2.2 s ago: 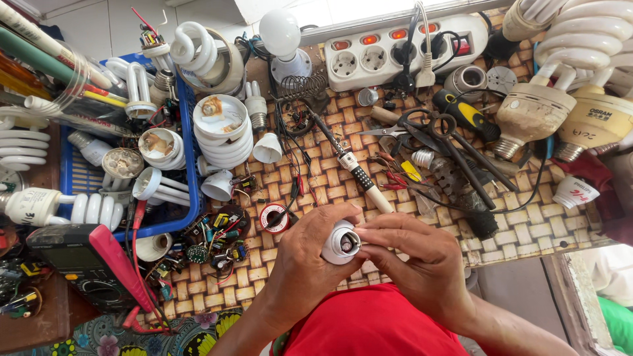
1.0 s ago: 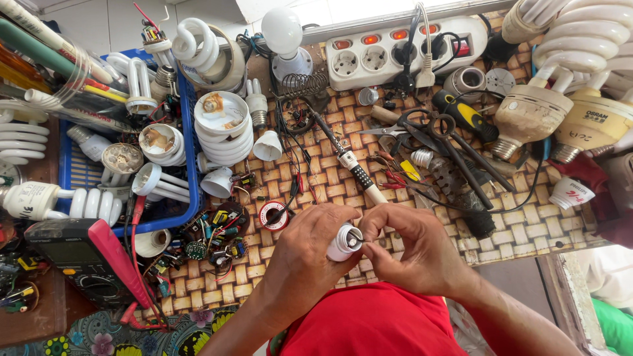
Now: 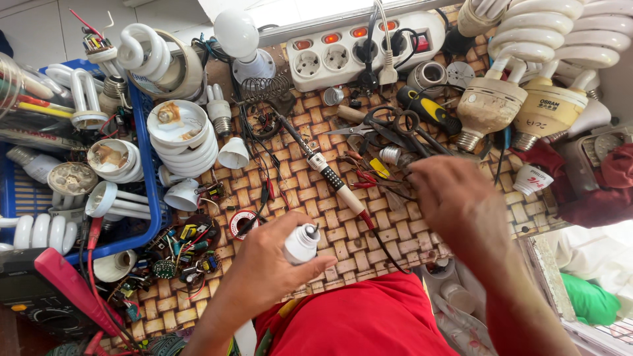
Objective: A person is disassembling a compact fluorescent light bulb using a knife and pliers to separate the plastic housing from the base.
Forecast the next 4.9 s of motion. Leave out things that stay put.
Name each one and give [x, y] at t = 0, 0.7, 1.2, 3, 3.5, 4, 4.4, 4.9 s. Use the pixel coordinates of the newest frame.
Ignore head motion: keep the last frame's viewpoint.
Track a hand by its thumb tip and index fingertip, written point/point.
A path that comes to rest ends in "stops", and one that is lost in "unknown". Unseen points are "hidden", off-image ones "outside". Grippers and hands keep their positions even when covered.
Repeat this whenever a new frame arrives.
white U-tube compact fluorescent bulb: [301, 244] [297, 227] [295, 217] [318, 197] [315, 191] [311, 185] [272, 180] [271, 191]
worn knife with dark handle: [430, 191] [430, 191] [430, 191] [438, 178] [432, 175] [425, 171] [355, 217] [321, 233]
left hand: [332, 262]/[315, 228] [294, 216]/[296, 188] [281, 216]/[281, 190] [287, 217]/[279, 194] unknown
right hand: [413, 180]/[414, 169] [428, 206]/[429, 197] [430, 208]/[439, 205] [451, 186]/[443, 172] unknown

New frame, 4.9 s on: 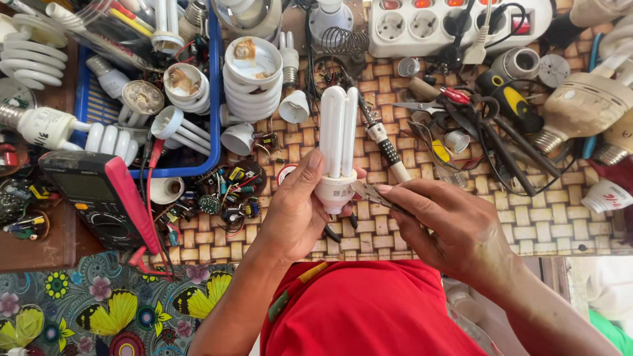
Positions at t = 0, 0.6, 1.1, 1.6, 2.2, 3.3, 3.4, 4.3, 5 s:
white U-tube compact fluorescent bulb: [337, 148] [328, 145] [326, 148] [328, 148] [330, 157] [334, 165] [334, 166] [336, 164] [328, 163]
worn knife with dark handle: [386, 200] [373, 194] [373, 197] [371, 197] [370, 201] [366, 212] [365, 212] [374, 208] [362, 207]
left hand: [318, 157]/[345, 155] [327, 164]/[337, 151] [336, 165]/[341, 150] [314, 153]/[336, 149] [334, 168]/[340, 167] [342, 186]/[338, 183] [341, 184]/[338, 183] [352, 210]/[342, 173] [348, 204]/[325, 178]
right hand: [398, 212]/[386, 190] [389, 207]/[378, 185] [388, 211]/[377, 187] [385, 211]/[378, 190] [386, 214]/[370, 194] [387, 223]/[367, 205] [382, 222]/[366, 207] [387, 224]/[377, 204] [375, 218]/[363, 202]

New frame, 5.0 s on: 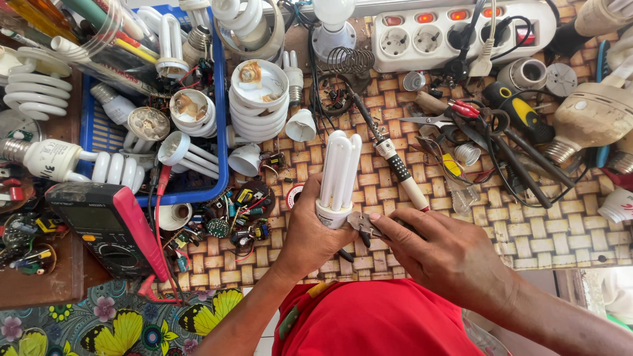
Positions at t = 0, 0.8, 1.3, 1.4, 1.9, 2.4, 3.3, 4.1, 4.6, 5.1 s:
white U-tube compact fluorescent bulb: [338, 180] [342, 184] [346, 185] [346, 186] [349, 185] [348, 186] [339, 181] [347, 189] [351, 188] [352, 186]
left hand: [360, 221]/[336, 195] [357, 207]/[336, 189] [357, 211]/[336, 186] [358, 212]/[335, 184] [356, 212]/[334, 185] [356, 213]/[335, 185] [370, 219]/[339, 202] [351, 209]/[333, 184] [351, 209]/[335, 184] [362, 210]/[337, 183]
right hand: [390, 236]/[377, 221] [391, 236]/[375, 219] [396, 240]/[375, 221] [404, 238]/[376, 218] [390, 239]/[375, 220] [390, 239]/[377, 221] [392, 241]/[376, 223] [388, 246]/[372, 227] [387, 244]/[372, 224] [391, 242]/[377, 222]

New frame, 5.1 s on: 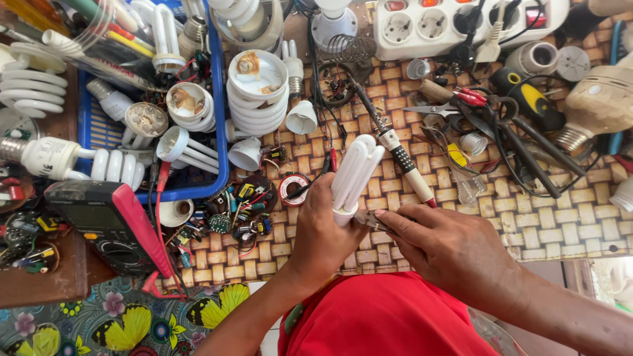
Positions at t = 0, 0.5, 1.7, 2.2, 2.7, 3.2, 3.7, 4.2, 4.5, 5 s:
white U-tube compact fluorescent bulb: [354, 179] [336, 178] [343, 179] [310, 141] [303, 106] [312, 110] [329, 125] [331, 130] [332, 131] [321, 125]
worn knife with dark handle: [381, 223] [373, 228] [367, 229] [348, 183] [351, 151] [352, 152] [354, 168] stops
left hand: [365, 204]/[338, 177] [364, 214]/[332, 190] [350, 204]/[329, 179] [333, 173]/[298, 141] [335, 150]/[304, 118] [331, 148]/[310, 121] [336, 155]/[311, 126] [329, 153]/[312, 127] [331, 156]/[313, 131] [329, 155]/[308, 128]
right hand: [395, 235]/[380, 215] [391, 242]/[371, 221] [387, 240]/[369, 218] [365, 190]/[342, 171] [370, 159]/[349, 135] [375, 166]/[353, 144] [373, 180]/[353, 157] [366, 185]/[352, 162] stops

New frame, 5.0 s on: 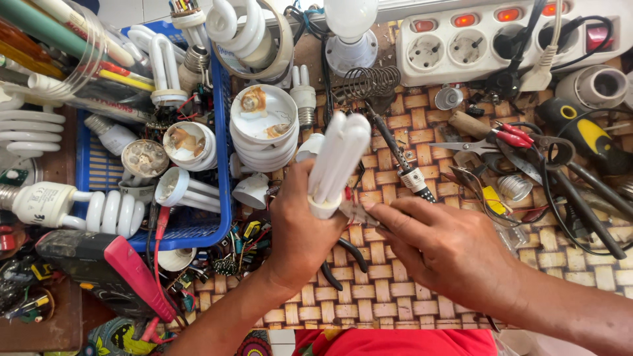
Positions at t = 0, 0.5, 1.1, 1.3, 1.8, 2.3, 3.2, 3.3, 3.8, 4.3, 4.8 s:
white U-tube compact fluorescent bulb: [336, 165] [326, 154] [332, 157] [333, 159] [345, 166] [342, 167] [337, 164] [338, 164] [333, 155] [332, 154] [339, 157]
worn knife with dark handle: [368, 218] [376, 212] [374, 215] [374, 216] [370, 220] [363, 221] [359, 218] [359, 217] [375, 206] [372, 211] [372, 213]
left hand: [344, 198]/[321, 171] [363, 201]/[333, 172] [364, 203]/[331, 170] [359, 199]/[329, 179] [347, 196]/[322, 164] [346, 192]/[317, 162] [337, 194]/[313, 162] [334, 194]/[314, 162] [341, 200]/[324, 156] [360, 201]/[333, 165] [357, 196]/[332, 167]
right hand: [389, 235]/[371, 206] [399, 229]/[380, 202] [401, 232]/[376, 205] [399, 231]/[377, 207] [388, 235]/[369, 210] [389, 239]/[366, 208] [379, 234]/[361, 206] [377, 235]/[361, 207] [396, 218]/[375, 193] [391, 228]/[374, 199] [395, 228]/[372, 202]

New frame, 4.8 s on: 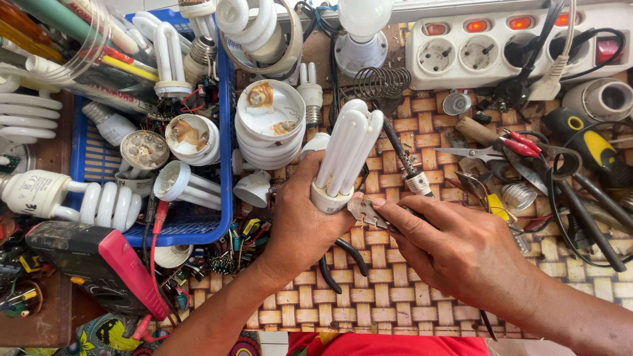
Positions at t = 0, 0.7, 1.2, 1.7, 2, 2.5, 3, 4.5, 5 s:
worn knife with dark handle: [377, 216] [366, 220] [361, 220] [361, 219] [369, 219] [382, 204] [380, 211] [360, 218] [355, 221]
left hand: [361, 198]/[337, 167] [354, 192]/[325, 168] [343, 188]/[322, 168] [334, 195]/[319, 166] [344, 196]/[328, 164] [350, 203]/[334, 162] [352, 209]/[336, 166] [336, 193]/[321, 167] [327, 194]/[318, 168]
right hand: [399, 232]/[378, 205] [387, 237]/[370, 208] [383, 240]/[364, 206] [379, 239]/[362, 208] [389, 238]/[371, 207] [399, 221]/[384, 194] [400, 227]/[380, 200] [379, 240]/[364, 207] [374, 239]/[359, 209]

